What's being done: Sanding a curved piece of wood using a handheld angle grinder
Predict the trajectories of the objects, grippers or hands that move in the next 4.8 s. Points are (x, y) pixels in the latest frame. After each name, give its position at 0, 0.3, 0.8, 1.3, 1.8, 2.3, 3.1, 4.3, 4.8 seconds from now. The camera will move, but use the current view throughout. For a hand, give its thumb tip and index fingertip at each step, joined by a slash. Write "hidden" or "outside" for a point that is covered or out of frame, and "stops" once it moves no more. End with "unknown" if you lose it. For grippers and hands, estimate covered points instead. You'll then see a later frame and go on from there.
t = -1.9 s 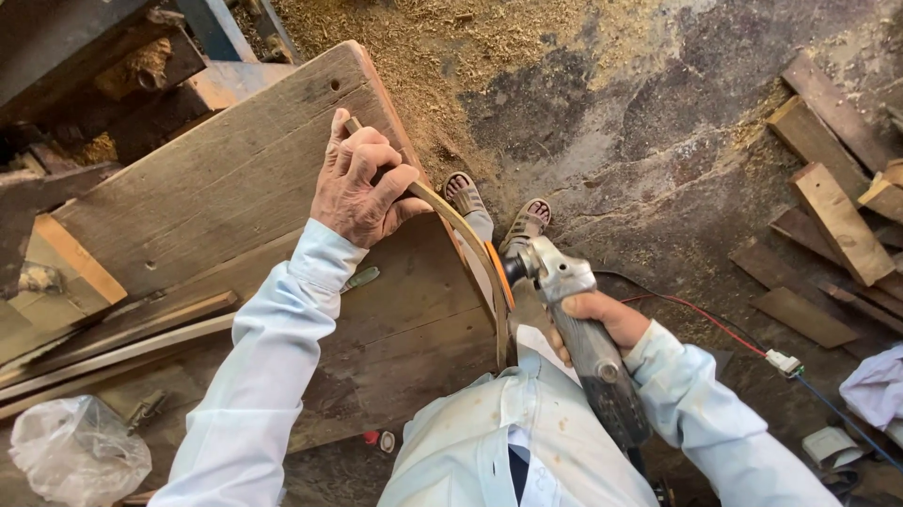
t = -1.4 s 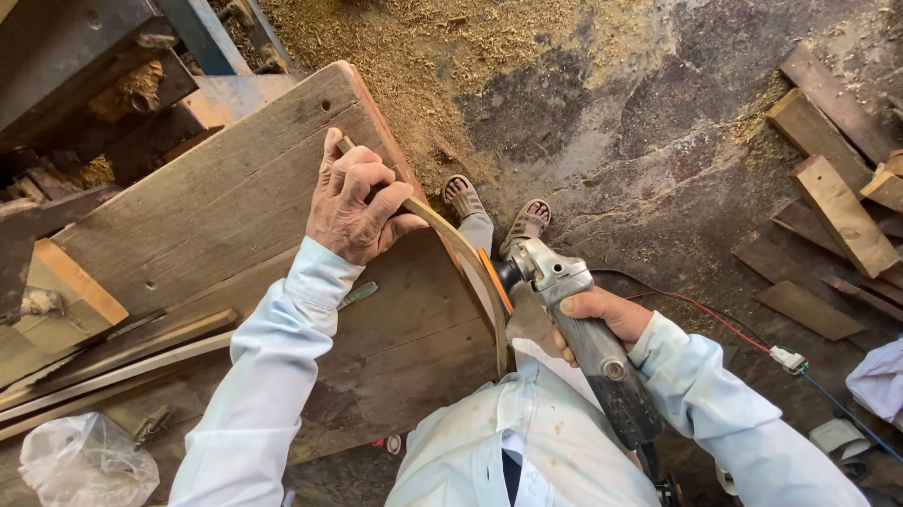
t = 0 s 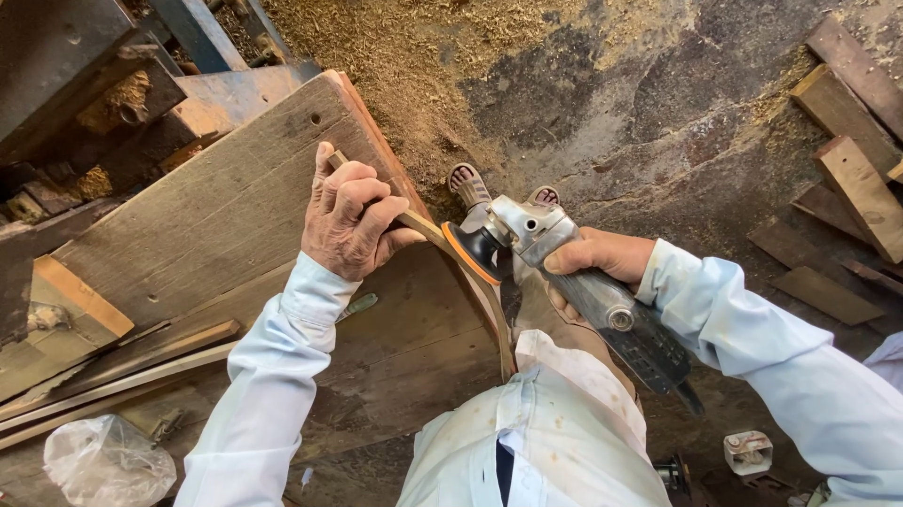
curved wooden strip: (446, 245) (451, 249) (464, 265) (473, 286) (470, 277) (473, 267) (473, 262) (464, 260) (461, 258)
angle grinder with orange sanding disc: (581, 284) (594, 318) (596, 373) (580, 393) (570, 385) (576, 368) (578, 354) (579, 359) (582, 374)
left hand: (424, 236)/(402, 202) (422, 239)/(401, 202) (423, 243)/(401, 203) (428, 260)/(395, 206) (430, 251)/(393, 201) (428, 245)/(389, 198) (432, 245)/(394, 198) (427, 248)/(390, 201) (425, 244)/(389, 199)
right hand: (546, 272)/(551, 294) (563, 304)/(563, 321) (582, 356)/(566, 363) (572, 375)/(556, 371) (560, 365)/(538, 368) (566, 347)/(553, 356) (562, 333)/(551, 344) (563, 344)/(552, 351) (565, 360)/(556, 362)

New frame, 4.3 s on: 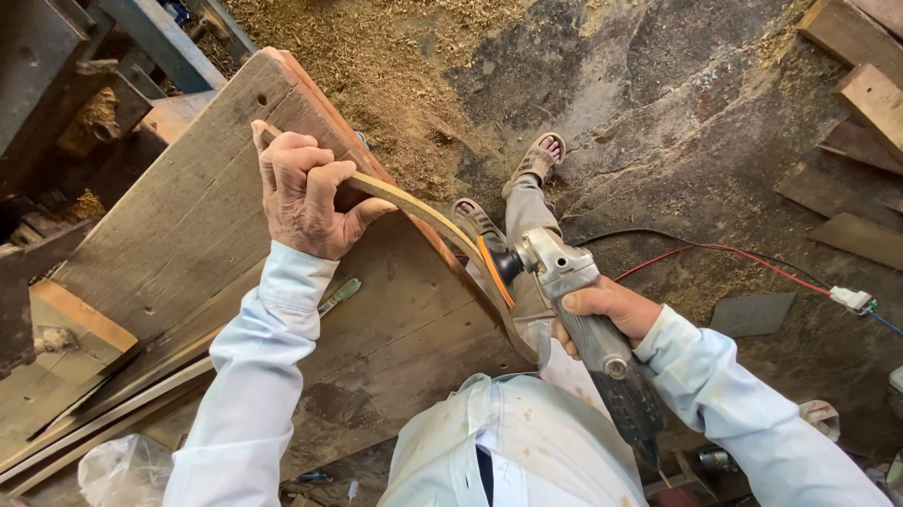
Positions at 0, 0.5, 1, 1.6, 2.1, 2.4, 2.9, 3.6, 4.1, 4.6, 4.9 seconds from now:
curved wooden strip: (436, 221) (433, 220) (436, 219) (436, 223) (427, 223) (423, 221) (421, 219) (416, 217) (420, 221) (415, 217) (410, 217)
angle grinder with orange sanding disc: (584, 321) (591, 336) (591, 336) (586, 339) (584, 335) (587, 325) (591, 307) (596, 305) (591, 298) (590, 286) (592, 281)
right hand: (565, 306)/(555, 316) (570, 324)/(562, 328) (571, 323)/(563, 326) (571, 330)/(562, 325) (571, 326)/(555, 320) (572, 318)/(555, 306) (571, 298)/(555, 285) (576, 296)/(567, 298) (570, 292)/(554, 281) (569, 277)/(546, 258) (570, 275)/(546, 254)

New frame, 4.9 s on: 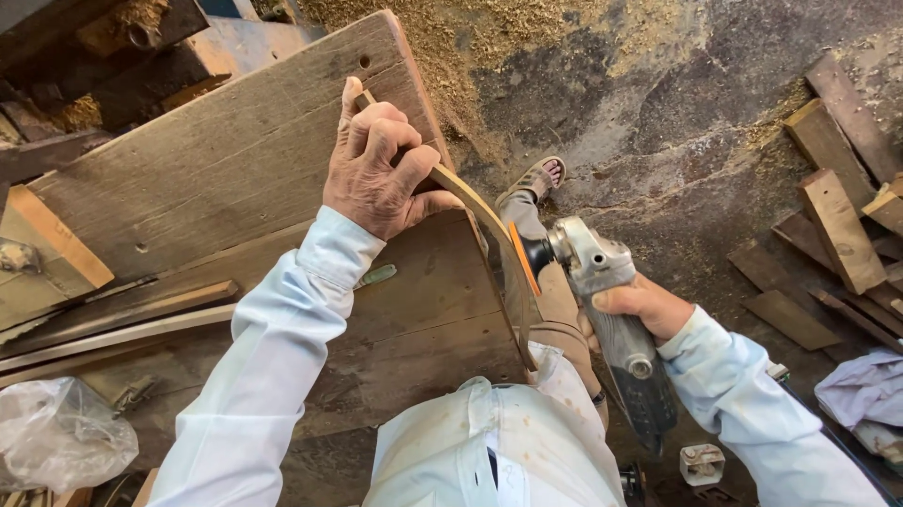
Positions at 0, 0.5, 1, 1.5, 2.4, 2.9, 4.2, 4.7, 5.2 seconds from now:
curved wooden strip: (488, 220) (488, 217) (479, 212) (485, 217) (501, 230) (469, 206) stops
angle grinder with orange sanding disc: (614, 314) (621, 312) (621, 297) (617, 324) (610, 323) (617, 281) (620, 263) (615, 254) (617, 250)
right hand: (599, 304)/(571, 278) (601, 303)/(579, 288) (603, 291)/(587, 286) (603, 315)/(579, 297) (595, 314)/(582, 302) (600, 274)/(584, 274) (600, 258)/(583, 257) (596, 250)/(571, 246) (600, 248)/(578, 251)

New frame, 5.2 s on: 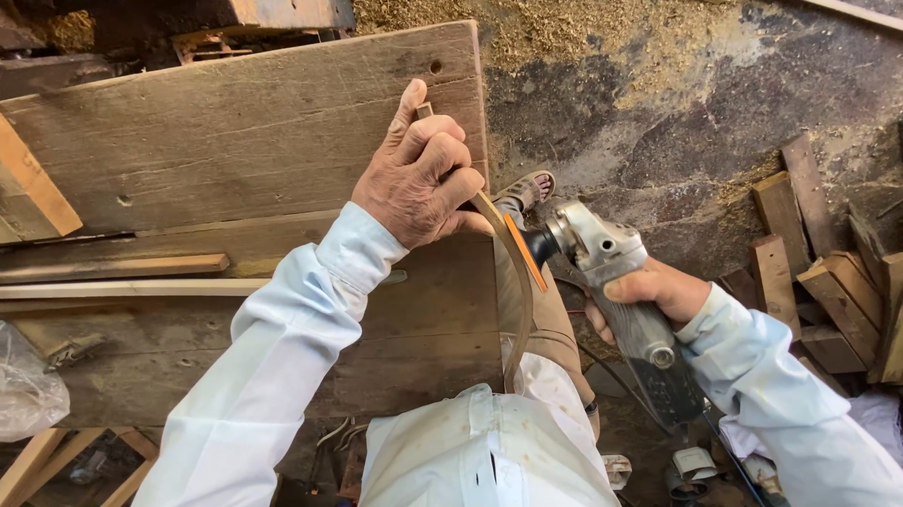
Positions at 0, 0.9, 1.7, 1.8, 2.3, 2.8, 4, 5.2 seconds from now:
curved wooden strip: (505, 234) (512, 244) (526, 263) (527, 264) (517, 250) (502, 232) (499, 232) (497, 276)
angle grinder with orange sanding disc: (624, 299) (623, 328) (582, 386) (580, 390) (601, 348) (618, 308) (624, 302) (640, 445)
left hand: (500, 234)/(470, 177) (503, 237)/(471, 175) (500, 239)/(474, 177) (499, 240)/(473, 177) (498, 240)/(468, 180) (500, 236)/(466, 176) (497, 236)/(467, 179) (467, 221)/(452, 153)
right hand: (611, 294)/(584, 289) (609, 322)/(583, 321) (579, 382)/(553, 369) (575, 383)/(553, 371) (591, 342)/(575, 334) (602, 302)/(564, 221) (604, 301)/(553, 227) (643, 442)/(621, 416)

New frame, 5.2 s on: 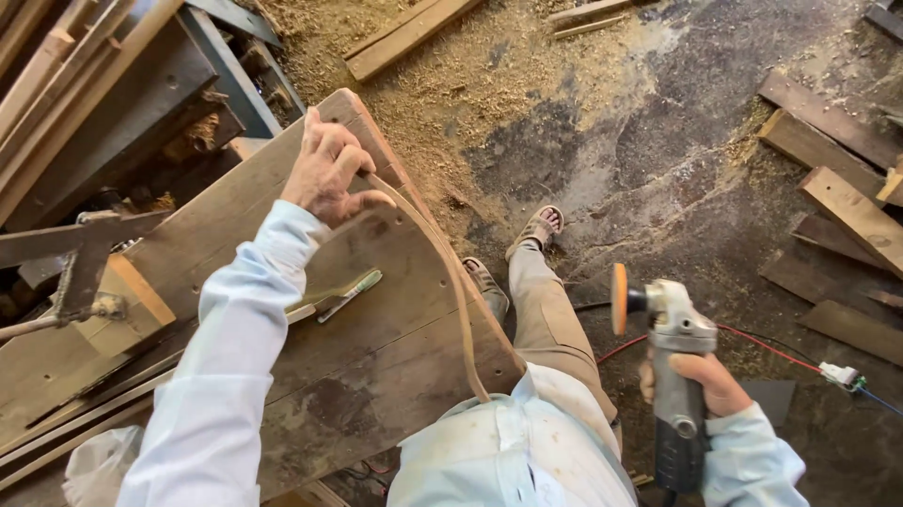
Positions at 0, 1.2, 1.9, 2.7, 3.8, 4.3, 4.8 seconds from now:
curved wooden strip: (439, 242) (455, 325) (460, 327) (434, 294) (445, 384) stops
angle grinder with orange sanding disc: (677, 373) (632, 356) (585, 324) (634, 323) (559, 391) (610, 344) (551, 387)
left hand: (388, 203)/(365, 166) (407, 368)/(412, 379) (403, 370)/(410, 371) (402, 372)/(405, 366) (406, 421)/(406, 400) stops
right hand: (674, 366)/(649, 355) (609, 381)/(621, 357) (557, 345)/(578, 326) (600, 336)/(614, 316) (539, 420)/(563, 392) (586, 369)/(618, 350) (534, 414)/(560, 381)

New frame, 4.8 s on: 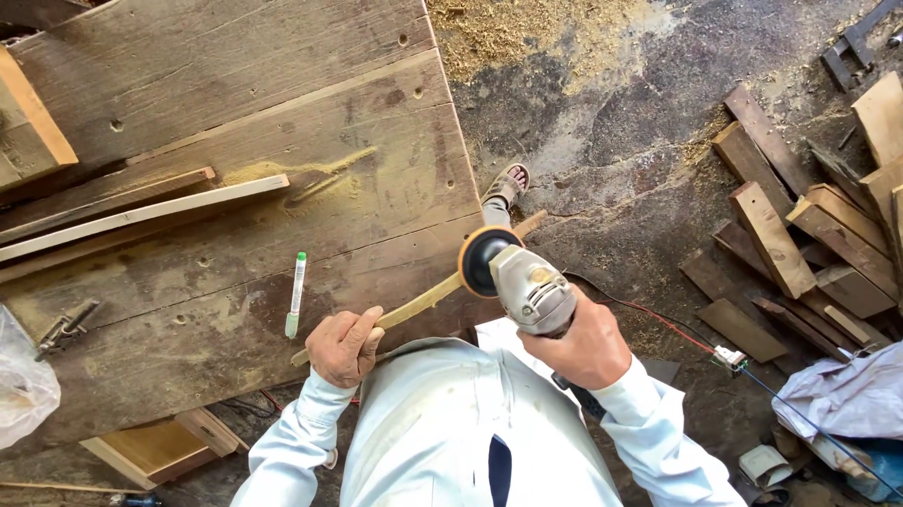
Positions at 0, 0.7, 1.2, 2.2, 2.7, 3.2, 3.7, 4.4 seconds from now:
curved wooden strip: (425, 300) (429, 300) (321, 203) (316, 153) (348, 114) (360, 120) (441, 224) (439, 291)
angle grinder with orange sanding disc: (542, 310) (590, 285) (644, 295) (634, 309) (641, 315) (637, 318) (681, 312) (572, 303)
left hand: (377, 335)/(380, 310) (381, 336)/(382, 313) (357, 260)/(355, 261) (392, 202)/(376, 219) (340, 111)/(322, 93) (316, 100)/(336, 91) (368, 227)/(365, 251) (406, 318)/(417, 290)
right hand: (523, 334)/(549, 306) (569, 302)/(607, 288) (618, 299)/(628, 289) (610, 314)/(619, 309) (617, 322)/(627, 314) (607, 324)/(629, 306) (642, 319)/(670, 298) (546, 320)/(572, 302)

